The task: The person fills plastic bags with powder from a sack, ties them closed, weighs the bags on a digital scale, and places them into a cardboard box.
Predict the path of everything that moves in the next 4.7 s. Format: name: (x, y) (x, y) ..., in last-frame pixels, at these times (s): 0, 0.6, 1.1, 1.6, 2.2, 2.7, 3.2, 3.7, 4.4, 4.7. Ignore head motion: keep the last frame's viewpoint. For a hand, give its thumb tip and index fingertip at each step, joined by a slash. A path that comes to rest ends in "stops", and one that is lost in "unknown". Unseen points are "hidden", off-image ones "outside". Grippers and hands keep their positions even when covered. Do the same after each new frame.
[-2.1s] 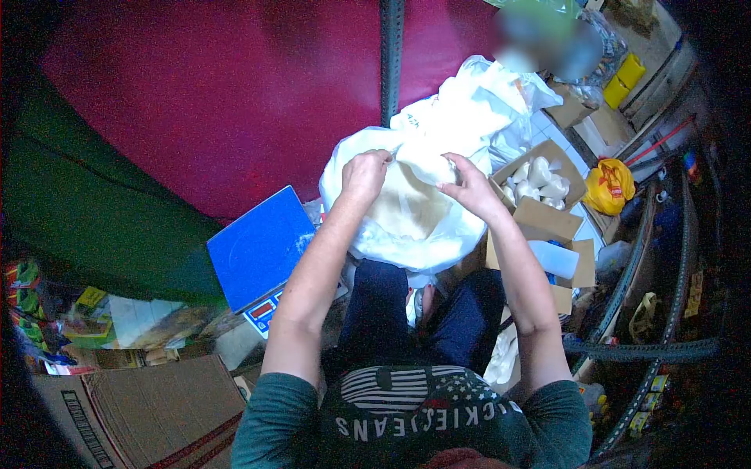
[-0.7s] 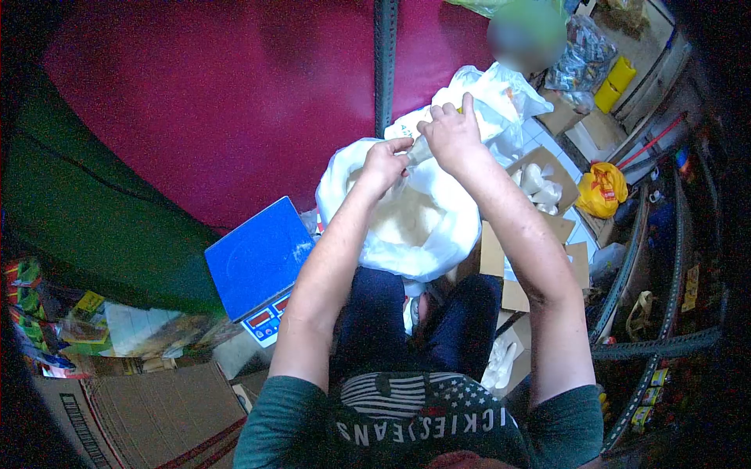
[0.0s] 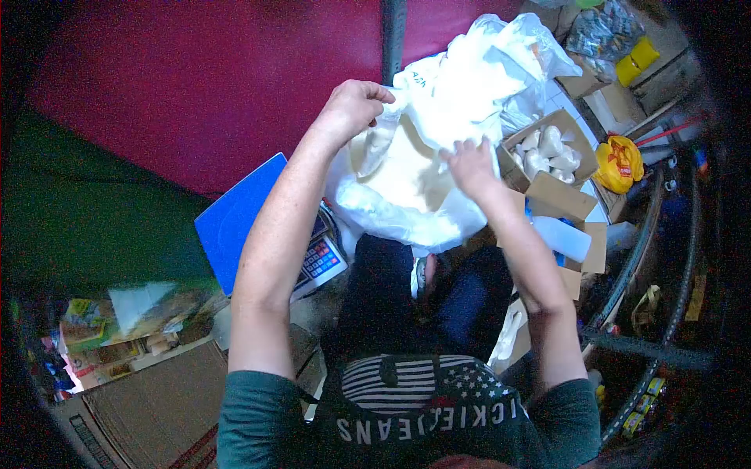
clear bottle scoop with yellow cap: (447, 164) (401, 181) (378, 174) (450, 119) (442, 103) (436, 95) (452, 96) (446, 176) (438, 110) (433, 105)
narrow plastic bag of powder: (377, 143) (360, 116) (371, 123) (384, 145) (400, 154) (400, 148) (402, 148) (389, 156) (388, 163) (384, 165)
left hand: (377, 108)/(388, 100) (353, 89)/(370, 75) (363, 95)/(377, 79) (381, 117)/(390, 97) (403, 122)/(410, 100) (401, 114)/(410, 93) (403, 111)/(412, 90) (390, 119)/(403, 99) (386, 128)/(394, 109) (383, 128)/(392, 108)
right hand: (464, 163)/(450, 149) (406, 192)/(396, 179) (394, 186)/(386, 162) (465, 142)/(462, 107) (468, 115)/(455, 82) (464, 100)/(444, 74) (479, 108)/(466, 79) (458, 192)/(461, 161) (469, 123)/(453, 90) (462, 116)/(442, 82)

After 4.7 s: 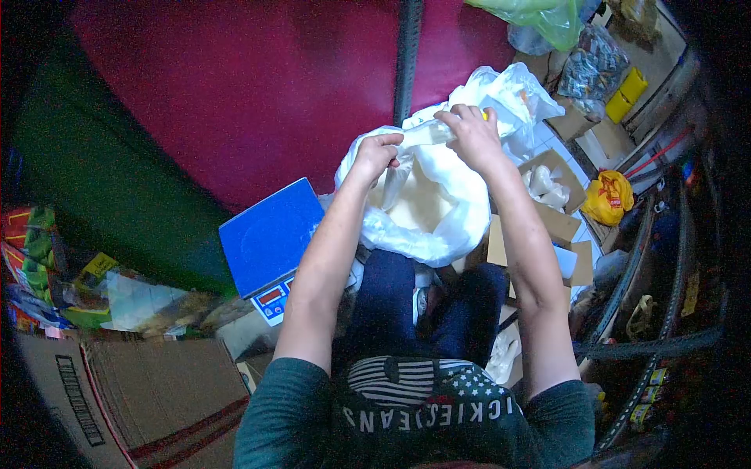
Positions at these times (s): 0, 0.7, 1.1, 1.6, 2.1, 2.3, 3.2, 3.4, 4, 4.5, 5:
clear bottle scoop with yellow cap: (433, 134) (443, 205) (437, 221) stops
narrow plastic bag of powder: (394, 183) (393, 183) (391, 186) (410, 191) (393, 171) (384, 167) (302, 154) (241, 185) (250, 238) (265, 234) (265, 234)
left hand: (395, 153)/(402, 139) (393, 159)/(400, 145) (392, 157)/(399, 146) (394, 164)/(395, 158) (391, 146)/(390, 140) (391, 136)/(390, 132) (266, 131)/(267, 123) (222, 163)/(222, 154) (285, 218)/(285, 215) (378, 279)/(367, 253) (381, 274)/(370, 251)
right hand: (454, 142)/(439, 117) (451, 198)/(456, 167) (404, 171)/(399, 161) (419, 168)/(420, 164) (449, 213)/(443, 186) (448, 223)/(447, 199) (467, 229)/(475, 199) (488, 248)/(500, 224) (491, 254)/(498, 238) stops

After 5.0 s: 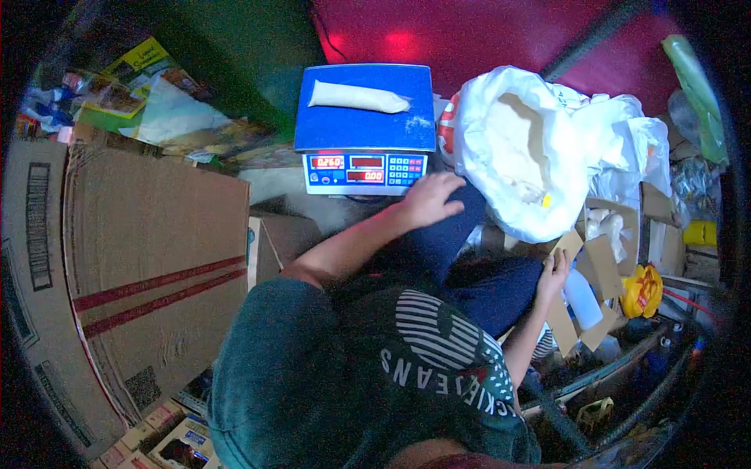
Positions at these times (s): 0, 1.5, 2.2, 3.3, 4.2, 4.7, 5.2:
clear bottle scoop with yellow cap: (533, 196) (537, 139) (428, 112) (417, 108) (529, 151) (530, 192) (530, 192)
left hand: (459, 208)/(462, 179) (471, 218)/(480, 188) (467, 216)/(476, 188) (468, 215)/(473, 187) (469, 218)/(477, 187) (417, 138)/(414, 115) (405, 101)/(395, 98)
right hand: (552, 257)/(560, 250) (536, 157)/(542, 127) (447, 122)/(444, 102) (425, 120)/(428, 99) (518, 161)/(528, 141) (541, 211)/(570, 193) (542, 265)/(563, 260)

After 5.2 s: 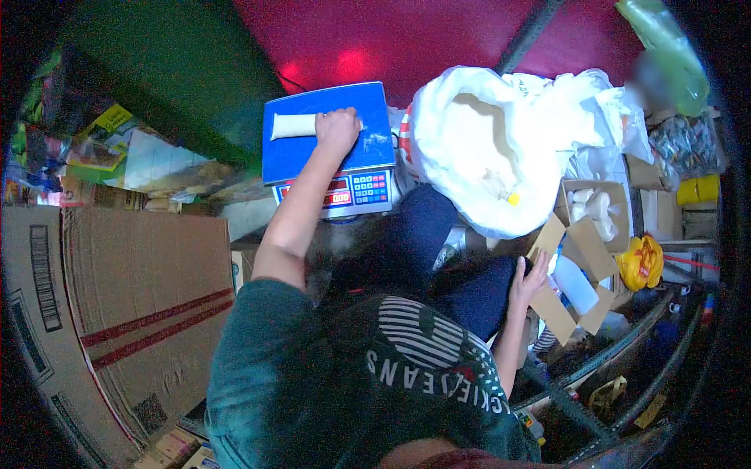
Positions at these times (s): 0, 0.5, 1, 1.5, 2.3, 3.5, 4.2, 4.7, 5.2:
narrow plastic bag of powder: (305, 125) (310, 89) (302, 94) (294, 101) (511, 243) (506, 344) (493, 342) (511, 342) hidden
left hand: (358, 121)/(349, 120) (292, 57)/(291, 58) (289, 52)/(291, 56) (276, 54)/(278, 67) (536, 227)/(531, 227) (443, 249)/(445, 244) stops
right hand: (522, 259)/(543, 250) (522, 257)/(539, 247) (522, 258)/(534, 249) (522, 258)/(532, 250) (530, 245)/(536, 231) (504, 353)/(499, 354) (483, 349)/(484, 348) (503, 343)/(507, 342) (585, 282)/(576, 272)

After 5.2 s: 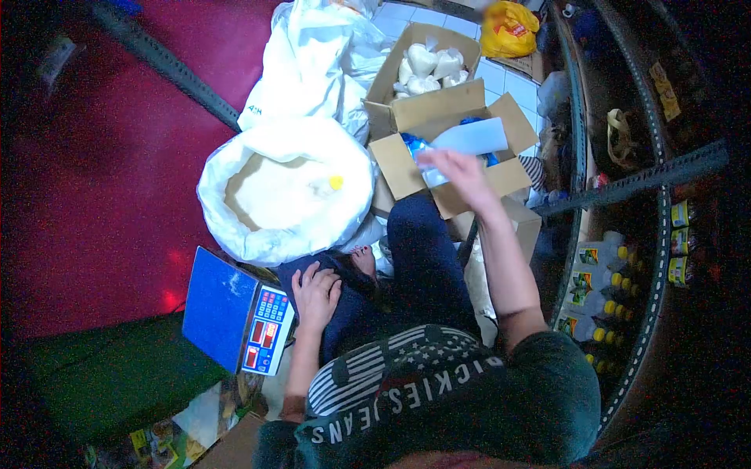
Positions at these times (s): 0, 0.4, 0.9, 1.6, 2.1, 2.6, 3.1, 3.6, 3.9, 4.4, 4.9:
empty clear plastic bag: hidden hidden hidden hidden hidden hidden (436, 173) (434, 160) (424, 164) (423, 169) (330, 210)
left hand: (337, 283)/(335, 278) (329, 282)/(328, 277) (327, 282)/(326, 277) (327, 282)/(327, 277) (327, 283)/(327, 278) (329, 280)/(329, 275) (328, 282)/(328, 277) (333, 282)/(331, 276) (341, 267)/(337, 250) (368, 234)/(354, 204) (320, 209)/(324, 207)
right hand: (434, 161)/(421, 164) (410, 151)/(414, 147) (416, 141)/(420, 134) (413, 150)/(411, 146) (429, 127)/(430, 125) (438, 179)/(440, 169) (441, 166)/(440, 162) (433, 135)/(436, 132) (410, 141)/(415, 141) (414, 155)/(407, 150) (344, 168)/(332, 132)

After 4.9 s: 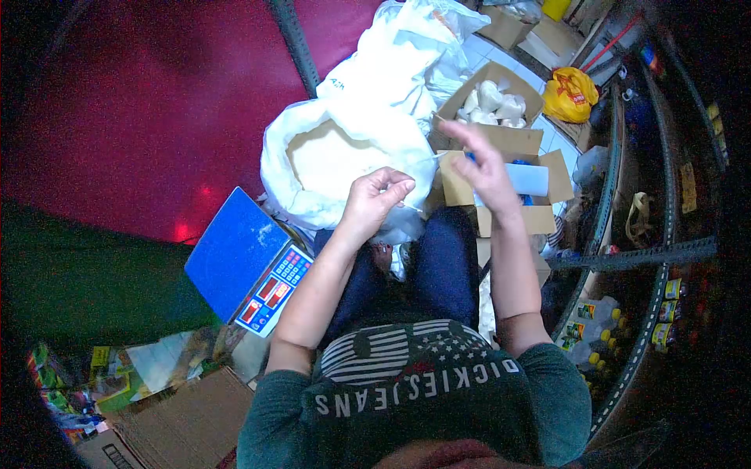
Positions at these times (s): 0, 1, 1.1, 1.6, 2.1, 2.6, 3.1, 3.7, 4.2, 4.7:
empty clear plastic bag: (417, 188) (432, 152) (443, 143) (394, 179) (391, 207) (391, 208) (390, 211) (388, 215) (390, 219) (388, 223)
left hand: (411, 183)/(411, 184) (417, 202)/(416, 200) (402, 197)/(403, 196) (353, 163)/(356, 162) (388, 189)/(388, 186) (381, 190)/(376, 200) (384, 198)/(376, 205) (378, 202)/(375, 202) (381, 204)/(379, 209) (382, 212)/(382, 207)
right hand: (452, 156)/(449, 125) (453, 117)/(447, 115) (475, 110)/(470, 108) (435, 174)/(439, 153) (399, 175)/(399, 176) (391, 186)/(399, 195) (388, 190)/(398, 200) (389, 196)/(399, 201) (389, 200)/(393, 203) (389, 208)/(386, 199)

